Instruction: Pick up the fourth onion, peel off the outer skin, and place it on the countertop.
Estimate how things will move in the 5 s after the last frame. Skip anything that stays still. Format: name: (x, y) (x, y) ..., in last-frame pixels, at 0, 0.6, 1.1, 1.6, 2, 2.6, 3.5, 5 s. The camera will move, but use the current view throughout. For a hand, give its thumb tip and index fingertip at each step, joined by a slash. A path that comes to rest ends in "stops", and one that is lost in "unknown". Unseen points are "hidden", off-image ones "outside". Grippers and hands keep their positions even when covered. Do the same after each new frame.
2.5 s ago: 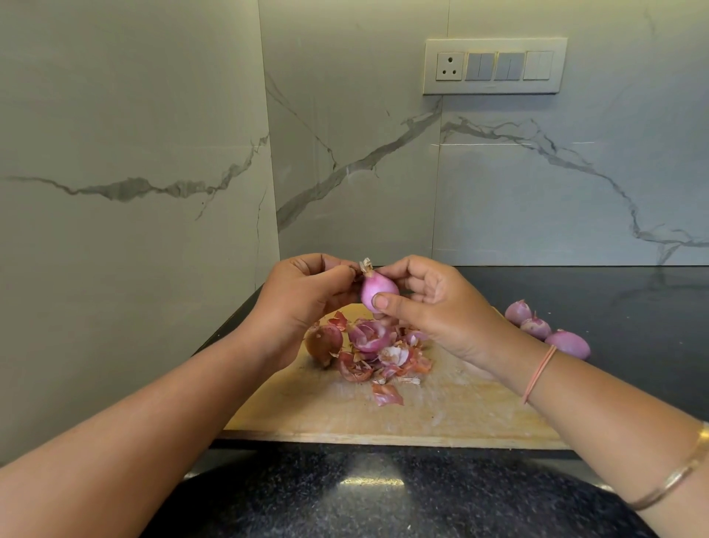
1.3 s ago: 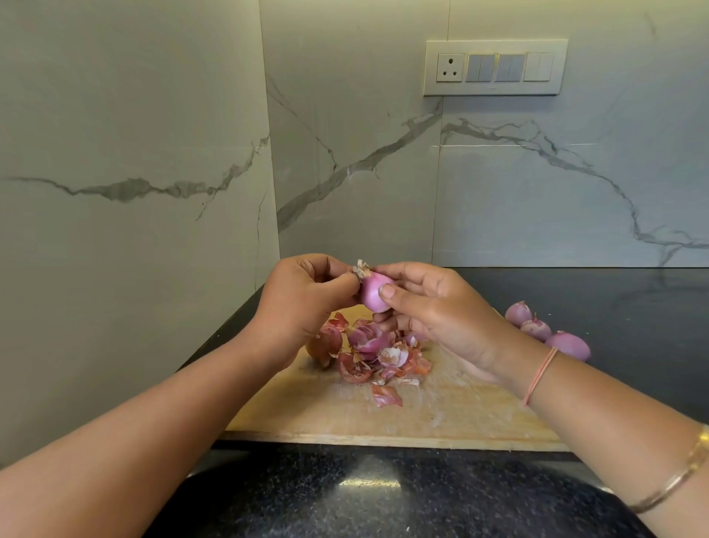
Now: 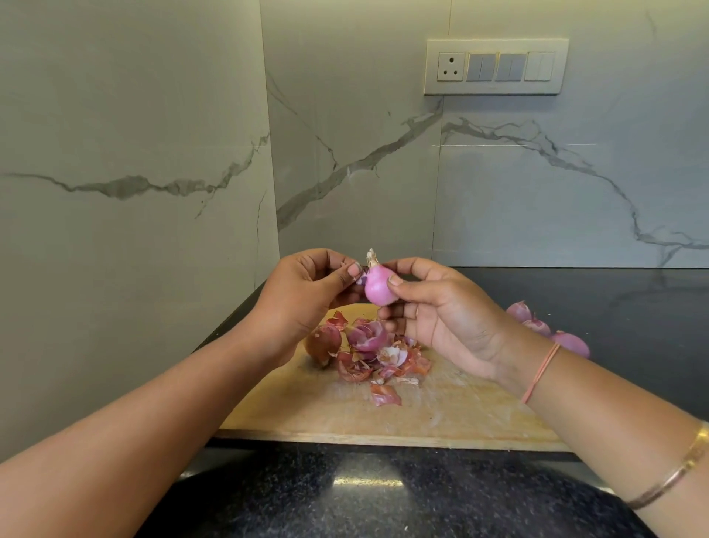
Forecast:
left hand: (354, 268)/(364, 275) (352, 270)/(349, 269) (364, 272)/(371, 278) (360, 279)/(364, 281) (361, 279)/(368, 281) (362, 275)/(360, 284) (359, 274)/(361, 284) (363, 272)/(371, 275)
right hand: (381, 283)/(369, 275) (370, 297)/(366, 273) (362, 309)/(381, 277) (372, 297)/(370, 283) (383, 282)/(362, 288) (377, 290)/(371, 275) (390, 270)/(376, 279) (377, 289)/(363, 272)

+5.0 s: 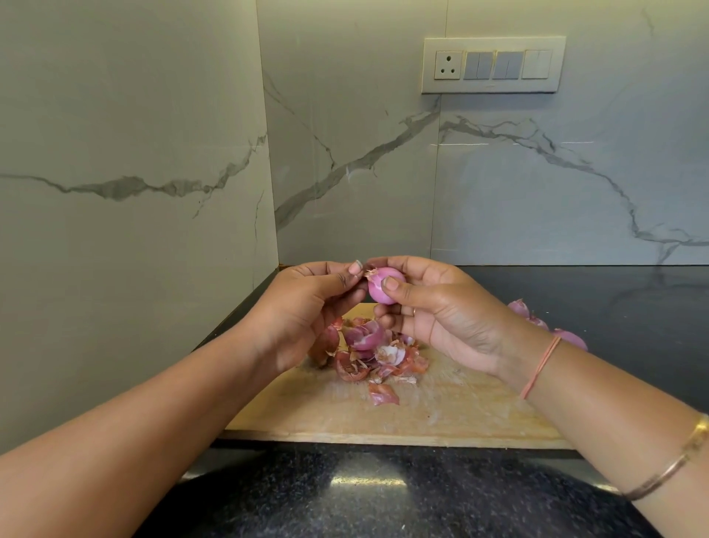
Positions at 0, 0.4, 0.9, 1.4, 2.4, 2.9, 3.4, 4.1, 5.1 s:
left hand: (360, 271)/(368, 274) (353, 272)/(355, 262) (366, 278)/(371, 278) (361, 286)/(364, 289) (360, 289)/(362, 286) (371, 279)/(375, 282) (366, 288)/(372, 294) (359, 277)/(369, 284) (367, 284)/(358, 292)
right hand: (375, 288)/(360, 271) (381, 283)/(365, 267) (377, 300)/(380, 268) (362, 313)/(385, 272) (384, 281)/(378, 264) (375, 304)/(386, 269) (364, 312)/(384, 276) (372, 307)/(384, 272) (364, 312)/(378, 276)

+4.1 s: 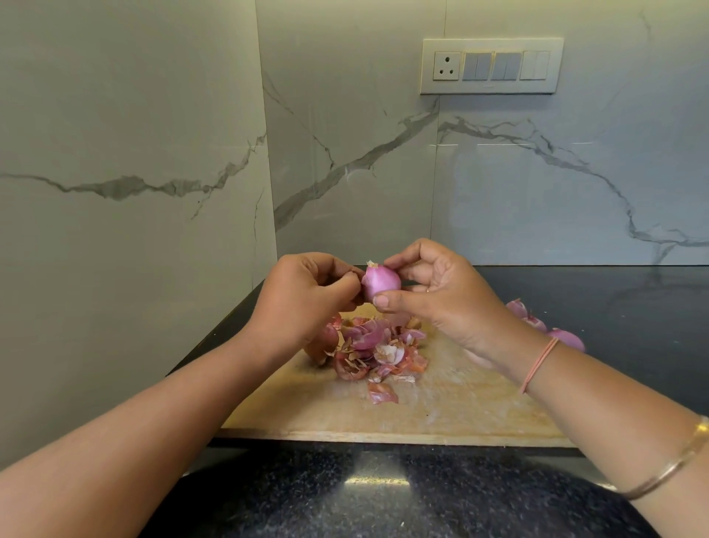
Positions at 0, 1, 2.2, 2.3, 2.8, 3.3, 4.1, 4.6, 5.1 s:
left hand: (358, 277)/(368, 284) (366, 284)/(357, 292) (381, 276)/(368, 291) (376, 277)/(367, 290) (363, 280)/(365, 291) (367, 282)/(370, 292) (371, 281)/(382, 288) (376, 283)/(383, 277) (372, 288)/(380, 286)
right hand: (371, 306)/(383, 272) (363, 311)/(376, 276) (383, 298)/(378, 260) (378, 300)/(377, 262) (379, 295)/(370, 267) (376, 287)/(377, 265) (386, 289)/(375, 266) (377, 306)/(372, 274) (375, 307)/(371, 281)

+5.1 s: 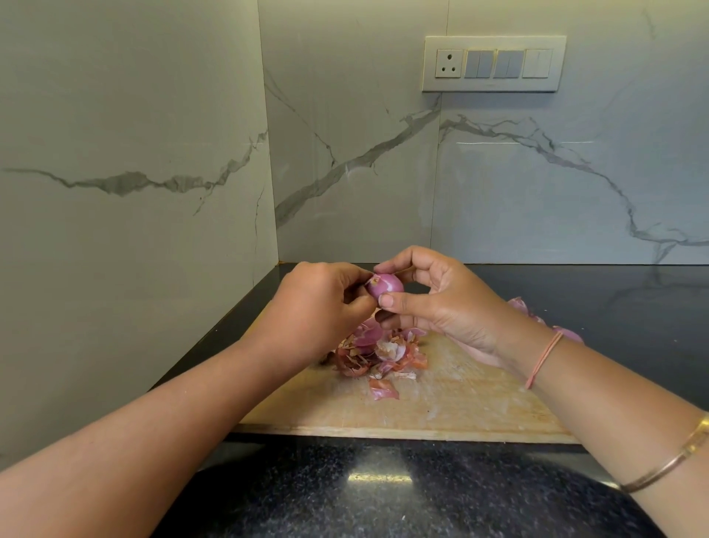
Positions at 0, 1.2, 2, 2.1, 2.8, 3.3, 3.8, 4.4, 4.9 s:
left hand: (374, 285)/(381, 283) (366, 282)/(366, 284) (374, 286)/(379, 279) (374, 285)/(378, 282) (379, 283)/(379, 283) (379, 286)/(368, 294) (377, 284)/(378, 285) (370, 282)/(368, 294) (366, 284)/(368, 292)

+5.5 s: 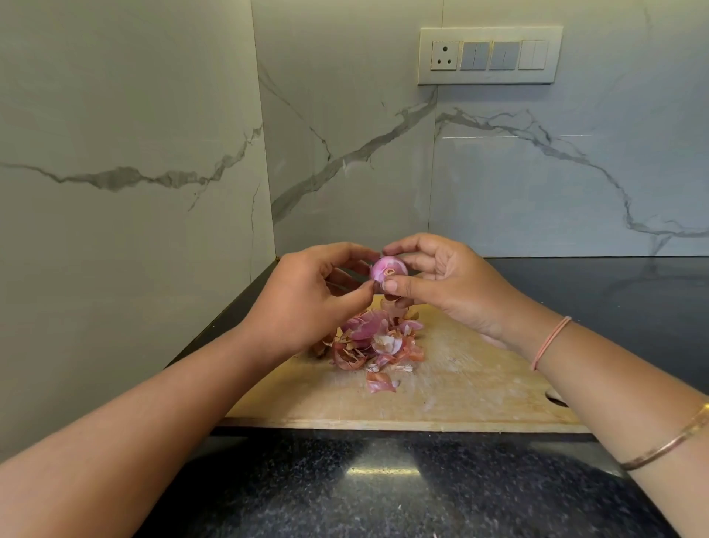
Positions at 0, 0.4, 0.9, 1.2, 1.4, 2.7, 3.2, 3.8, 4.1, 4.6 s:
small pink onion: (389, 273) (383, 281) (384, 290) (387, 285) (385, 290) (381, 286) (386, 276) (380, 291) (381, 292) (385, 285)
left hand: (380, 283)/(386, 262) (374, 280)/(377, 273) (377, 287)/(374, 287) (380, 289)/(383, 282) (382, 292)/(378, 283) (351, 269)/(339, 270) (385, 278)/(383, 271) (378, 289)/(379, 296) (374, 292)/(378, 297) (376, 276)/(382, 279)
right hand: (380, 287)/(377, 254) (373, 291)/(370, 271) (378, 295)/(366, 281) (381, 287)/(367, 269) (378, 307)/(364, 275) (378, 310)/(364, 272) (376, 297)/(382, 266) (375, 311)/(386, 287) (374, 311)/(385, 289) (375, 309)/(378, 271)

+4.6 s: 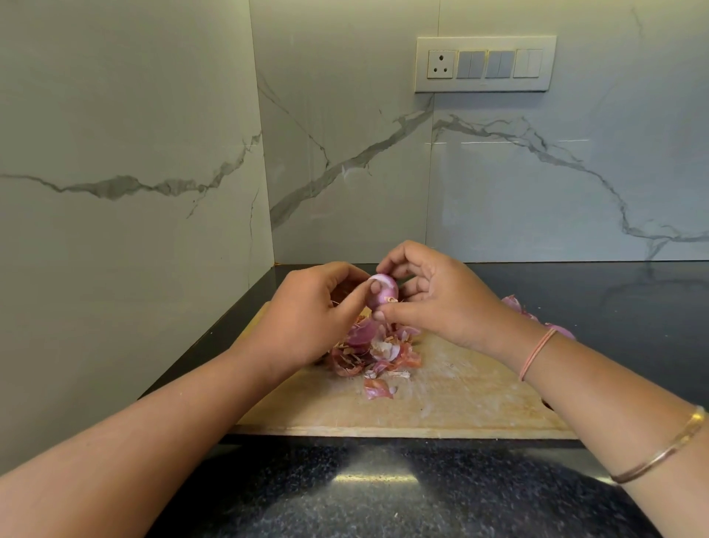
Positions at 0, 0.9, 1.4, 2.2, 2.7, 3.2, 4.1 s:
small pink onion: (382, 292) (383, 290) (379, 299) (391, 291) (400, 289) (416, 283) (403, 298)
pale pink onion peel layer: hidden hidden hidden (354, 294) (360, 297) (357, 328) (354, 336)
left hand: (373, 283)/(380, 286) (381, 289)/(378, 282) (358, 283)/(359, 290) (339, 291)/(326, 314) (336, 292)/(317, 321) (350, 307)/(358, 288) (346, 322)/(384, 281)
right hand: (372, 316)/(376, 277) (373, 314)/(360, 275) (369, 319)/(348, 274) (378, 301)/(372, 288) (393, 293)/(394, 281) (411, 294)/(395, 268) (392, 300)/(384, 283)

